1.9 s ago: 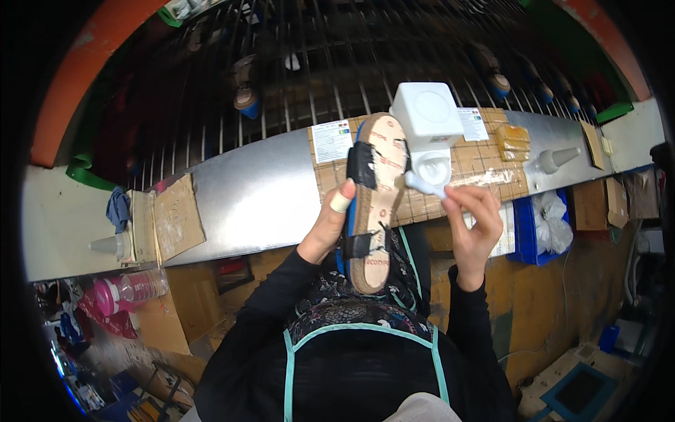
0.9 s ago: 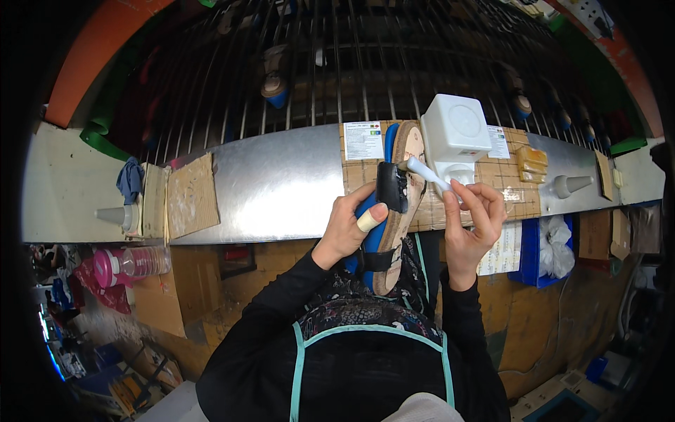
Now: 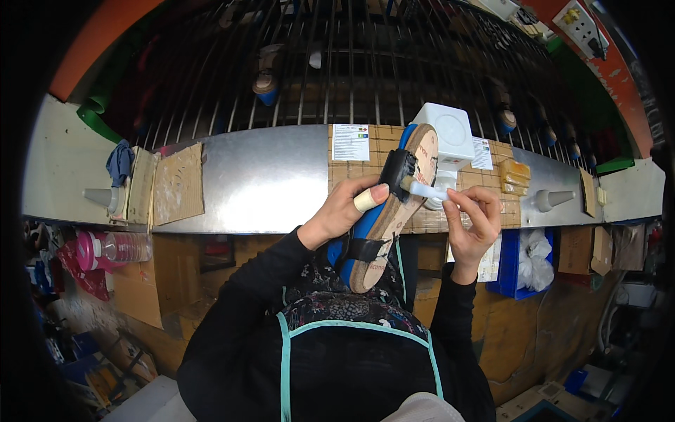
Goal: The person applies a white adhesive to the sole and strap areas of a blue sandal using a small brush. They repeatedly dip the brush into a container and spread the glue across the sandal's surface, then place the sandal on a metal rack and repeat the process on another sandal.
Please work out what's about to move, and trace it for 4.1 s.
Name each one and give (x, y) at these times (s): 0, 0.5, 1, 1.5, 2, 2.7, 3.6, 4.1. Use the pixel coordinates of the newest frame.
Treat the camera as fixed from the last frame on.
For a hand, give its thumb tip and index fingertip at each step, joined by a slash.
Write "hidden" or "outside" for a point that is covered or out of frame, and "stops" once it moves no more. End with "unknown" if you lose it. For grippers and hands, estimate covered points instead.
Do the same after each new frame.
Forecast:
small white glue brush: (430, 192) (425, 193) (394, 198) (395, 196) (394, 216) (390, 236) (413, 186) (389, 242)
black-strapped sandal on blue last: (389, 208) (380, 209) (366, 206) (363, 203) (366, 194) (364, 186) (368, 193) (342, 186)
left hand: (383, 188)/(392, 187) (362, 170)/(387, 182) (344, 171)/(370, 182) (346, 173)/(365, 189) (348, 161)/(366, 175) (347, 151)/(365, 164) (346, 161)/(373, 163) (332, 162)/(343, 164)
right hand: (441, 201)/(450, 191) (432, 209)/(439, 199) (403, 217)/(409, 206) (406, 210)/(415, 199) (403, 227)/(411, 217) (404, 241)/(411, 232) (422, 209)/(426, 199) (402, 254)/(404, 245)

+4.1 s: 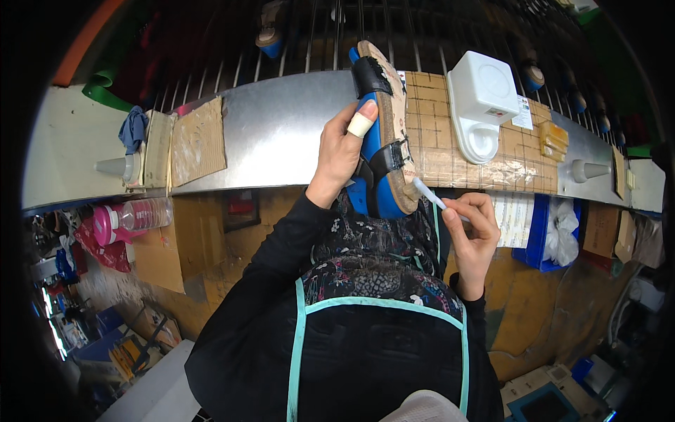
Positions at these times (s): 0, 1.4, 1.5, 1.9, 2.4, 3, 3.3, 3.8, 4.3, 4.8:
small white glue brush: (430, 195) (447, 189) (446, 183) (431, 180) (429, 193) (494, 149) (489, 157) (447, 132) (396, 156) (521, 164)
black-strapped sandal on blue last: (380, 132) (402, 153) (402, 150) (392, 180) (403, 217) (391, 136) (398, 142) (403, 142) (370, 101) (372, 33)
left hand: (370, 105)/(379, 110) (405, 97)/(422, 111) (408, 98)/(423, 112) (405, 142)/(439, 164) (418, 172)/(444, 235) (351, 98)/(392, 112) (363, 104)/(397, 118) (365, 105)/(404, 113) (328, 70)/(374, 74) (340, 26)/(385, 35)
right hand: (444, 209)/(447, 199) (448, 195)/(457, 180) (447, 193)/(457, 178) (437, 185)/(442, 170) (441, 188)/(437, 175) (505, 162)/(507, 159) (502, 168)/(502, 167) (467, 147)/(471, 136) (419, 167)/(417, 149) (518, 175)/(519, 169)

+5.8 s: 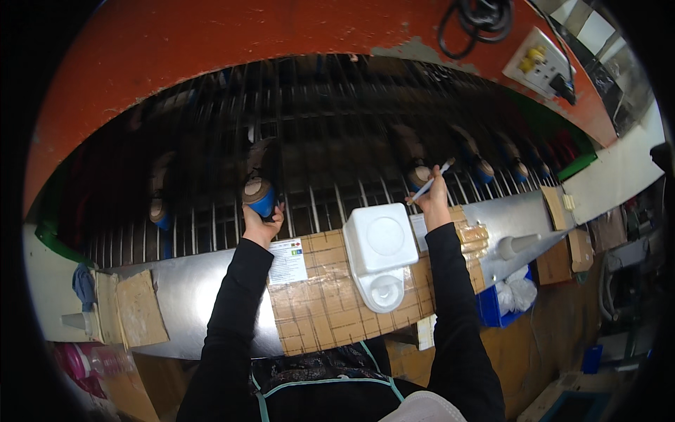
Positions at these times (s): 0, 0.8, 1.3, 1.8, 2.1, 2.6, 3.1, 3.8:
small white glue brush: (431, 181) (428, 181) (464, 123) (526, 189) (529, 192) (509, 144) (475, 149) (562, 308)
black-strapped sandal on blue last: (258, 185) (322, 169) (323, 174) stops
black-strapped sandal on blue last: (416, 167) (413, 164) (443, 136) (375, 88) (375, 88) (375, 88) (375, 88) hidden
black-strapped sandal on blue last: (479, 164) (479, 164) (479, 164) (479, 164) (479, 164) (479, 164) (472, 159) (420, 386)
black-strapped sandal on blue last: (517, 165) (517, 165) (517, 165) (517, 165) (512, 165) (491, 124) (483, 109) hidden
left hand: (246, 192)/(271, 197) (313, 179)/(331, 184) (313, 188)/(331, 187) (289, 205)/(290, 192) (189, 300)/(163, 291) (173, 331)/(150, 344) (184, 313)/(154, 312) (361, 364)/(393, 327)
right hand: (437, 163)/(426, 171) (433, 165)/(420, 161) (455, 118)/(445, 120) (525, 172)/(515, 177) (532, 179)/(520, 185) (502, 138)/(497, 135) (463, 177)/(475, 155) (500, 347)/(529, 308)

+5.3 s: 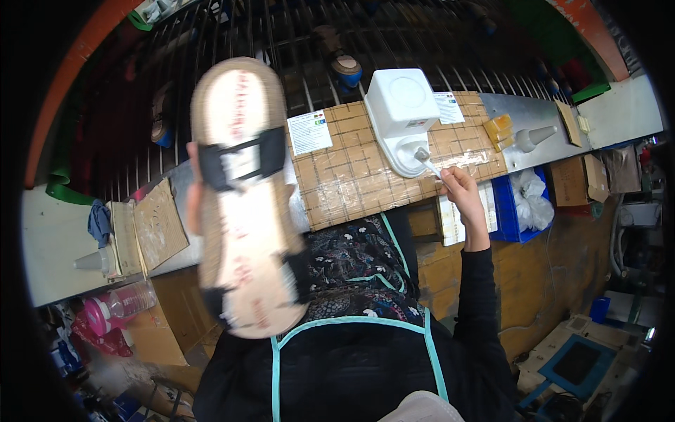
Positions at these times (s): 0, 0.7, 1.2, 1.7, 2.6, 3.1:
small white glue brush: (431, 166) (381, 182) (380, 142) (388, 134) (392, 148) (393, 162)
black-strapped sandal on blue last: (248, 200) (301, 196) (301, 197) (316, 192) (328, 197) (324, 203)
left hand: (258, 193)/(217, 170) (343, 176)/(325, 164) (338, 185)/(328, 181) (340, 187)/(330, 181) (349, 186)/(341, 175) (353, 188)/(345, 176)
right hand: (441, 171)/(439, 181) (389, 196)/(391, 180) (390, 161)/(395, 145) (399, 147)/(405, 132) (410, 159)/(414, 144) (414, 169)/(415, 154)

